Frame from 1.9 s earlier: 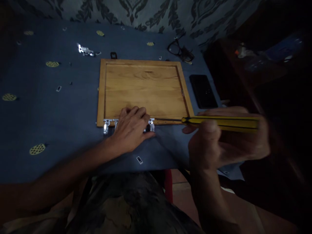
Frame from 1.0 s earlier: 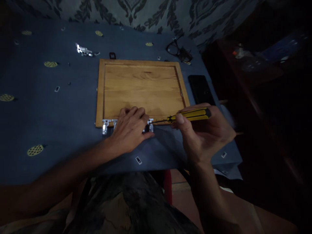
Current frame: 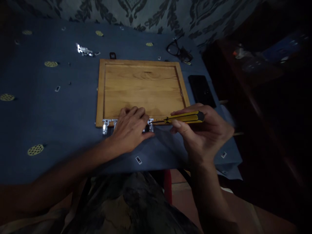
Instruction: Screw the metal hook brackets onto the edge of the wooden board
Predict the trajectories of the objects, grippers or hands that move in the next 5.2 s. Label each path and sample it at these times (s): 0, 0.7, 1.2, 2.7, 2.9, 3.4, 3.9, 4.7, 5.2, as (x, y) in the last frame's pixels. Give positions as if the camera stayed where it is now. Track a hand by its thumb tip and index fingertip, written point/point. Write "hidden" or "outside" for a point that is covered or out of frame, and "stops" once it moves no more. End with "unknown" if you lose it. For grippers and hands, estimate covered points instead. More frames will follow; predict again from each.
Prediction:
yellow and black screwdriver: (180, 118) (192, 118) (185, 117) hidden (196, 119) (186, 118) (183, 119) (178, 120) (207, 126)
right hand: (167, 118)/(175, 118) (183, 113)/(189, 116) (177, 112)/(181, 116) unknown

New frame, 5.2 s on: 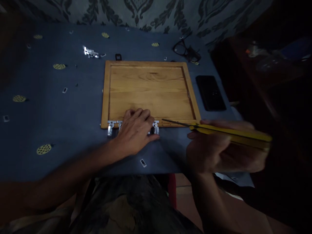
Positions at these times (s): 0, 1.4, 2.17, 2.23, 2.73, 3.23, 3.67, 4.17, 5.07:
yellow and black screwdriver: (218, 131) (190, 121) (185, 122) (186, 121) (188, 124) (269, 130) (205, 127) (193, 125) (188, 121)
right hand: (215, 132)/(210, 126) (176, 121)/(180, 118) (174, 122)/(178, 127) (171, 122)/(178, 127) (174, 122)/(177, 125) (208, 129)/(219, 116) (191, 125)/(191, 123) (179, 125)/(180, 122) (174, 121)/(178, 118)

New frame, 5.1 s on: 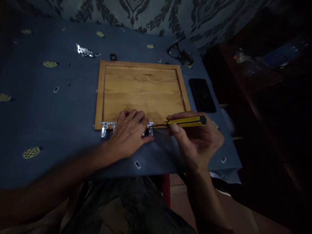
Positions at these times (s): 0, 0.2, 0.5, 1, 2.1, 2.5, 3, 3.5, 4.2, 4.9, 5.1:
yellow and black screwdriver: (181, 123) (182, 122) (180, 124) (177, 121) (181, 122) (179, 124) (176, 125) (193, 125) (184, 123) (174, 119) (175, 120)
right hand: (168, 123)/(172, 120) (169, 125)/(171, 116) (166, 124)/(165, 126) (166, 121)/(168, 120) (166, 122)/(169, 122) (166, 126)/(167, 123) (161, 124)/(166, 125) (182, 121)/(185, 122) (168, 123)/(173, 124) (164, 121)/(164, 116) (166, 122)/(164, 126)

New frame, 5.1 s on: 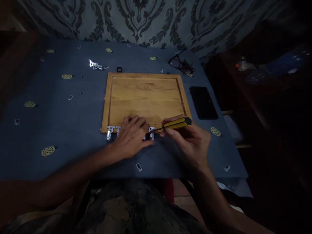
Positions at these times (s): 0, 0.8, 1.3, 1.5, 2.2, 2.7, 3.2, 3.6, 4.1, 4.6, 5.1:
yellow and black screwdriver: (172, 125) (205, 129) (182, 127) (180, 127) (172, 131) (170, 128) (189, 129) (181, 128) (175, 127) (173, 128) (210, 132)
right hand: (164, 127)/(163, 131) (188, 126)/(187, 126) (169, 127)/(171, 127) (167, 128)/(169, 128) (163, 134)/(160, 134) (157, 127)/(164, 134) (176, 127)/(178, 125) (169, 128)/(170, 127) (162, 130)/(163, 121) (161, 128)/(162, 130) (185, 128)/(184, 127)

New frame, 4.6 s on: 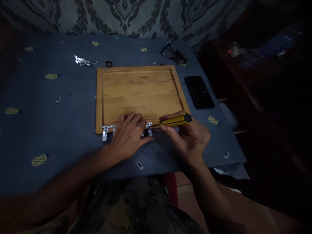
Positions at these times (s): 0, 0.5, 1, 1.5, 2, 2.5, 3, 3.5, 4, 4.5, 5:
yellow and black screwdriver: (172, 122) (212, 122) (183, 120) (176, 120) (179, 123) (175, 126) (187, 124) (180, 123) (178, 124) (175, 126) (199, 127)
right hand: (159, 123)/(160, 125) (184, 121)/(183, 120) (167, 122)/(170, 120) (162, 123)/(163, 121) (165, 127)/(164, 126) (157, 125)/(161, 127) (169, 123)/(170, 123) (162, 123)/(165, 124) (162, 127)/(161, 118) (157, 126)/(160, 128) (175, 121)/(173, 126)

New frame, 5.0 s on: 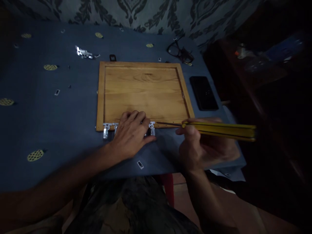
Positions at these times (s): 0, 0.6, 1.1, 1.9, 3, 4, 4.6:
yellow and black screwdriver: (207, 129) (183, 120) (180, 121) (180, 120) (178, 119) (188, 123) (204, 127)
right hand: (181, 122)/(178, 126) (166, 118)/(167, 120) (157, 117)/(170, 128) (169, 120)/(172, 118) (167, 119)/(172, 119) (177, 119)/(186, 122) (195, 123)/(201, 126)

